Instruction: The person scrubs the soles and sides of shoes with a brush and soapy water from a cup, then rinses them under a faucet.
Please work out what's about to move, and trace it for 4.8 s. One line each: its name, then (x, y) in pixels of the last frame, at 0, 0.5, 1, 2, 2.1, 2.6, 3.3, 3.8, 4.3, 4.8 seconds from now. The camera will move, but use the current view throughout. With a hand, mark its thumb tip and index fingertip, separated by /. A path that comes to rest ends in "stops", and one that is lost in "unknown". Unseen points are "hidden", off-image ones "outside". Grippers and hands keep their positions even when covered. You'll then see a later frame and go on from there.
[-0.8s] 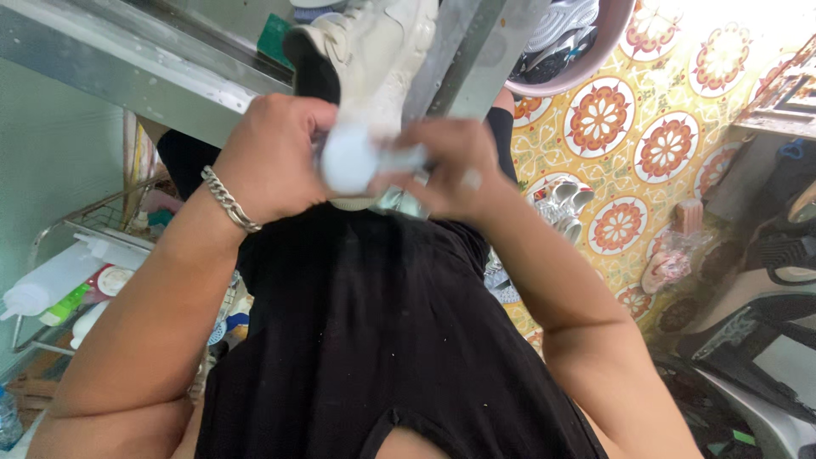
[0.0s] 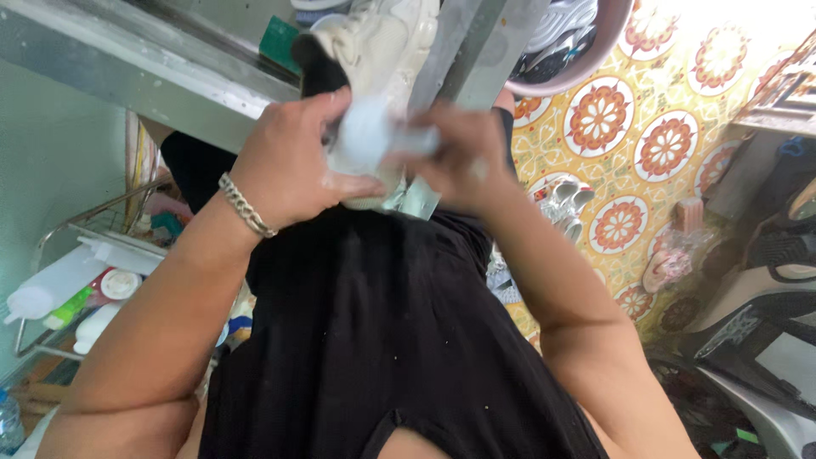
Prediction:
white sneaker: (372, 74) (377, 91) (375, 77) (347, 53) (350, 49) (361, 44) (352, 34) (350, 22) (370, 133) (373, 139)
light blue scrub brush: (380, 135) (429, 111) (421, 132) (402, 162) (421, 145) (402, 162) (434, 121) (433, 117) (493, 100) (414, 125)
left hand: (391, 194)/(361, 120) (378, 196)/(374, 118) (391, 188)/(385, 118) (396, 167)/(383, 89) (385, 168)/(394, 87) (408, 161)/(415, 84) (391, 147)/(409, 71) (351, 102)/(349, 93) (408, 157)/(406, 67) (404, 22)/(460, 58)
right hand: (391, 164)/(409, 131) (410, 154)/(431, 127) (416, 152)/(435, 128) (417, 174)/(439, 152) (430, 161)/(448, 143) (418, 171)/(443, 153) (425, 140)/(441, 135) (433, 138)/(450, 130) (473, 121)/(506, 113) (439, 125)/(464, 101)

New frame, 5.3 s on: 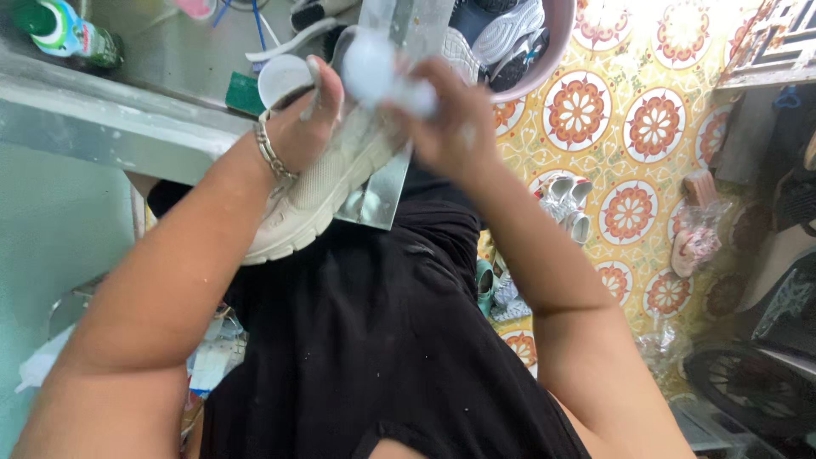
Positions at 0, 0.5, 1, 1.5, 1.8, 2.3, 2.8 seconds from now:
white sneaker: (325, 163) (330, 176) (305, 171) (287, 159) (283, 162) (283, 161) (278, 166)
light blue scrub brush: (384, 77) (406, 45) (448, 52) (412, 110) (411, 119) (429, 84) (425, 93)
left hand: (308, 72)/(396, 93) (385, 189)/(381, 101) (362, 168)/(328, 148) (410, 165)/(387, 124) (418, 176)/(405, 136) (413, 165)/(400, 136) (403, 172)/(378, 147)
right hand: (389, 114)/(407, 91) (392, 86)/(417, 60) (460, 92)/(469, 75) (427, 105)/(455, 107) (438, 78)/(454, 81) (440, 68)/(448, 86) (440, 70)/(444, 83)

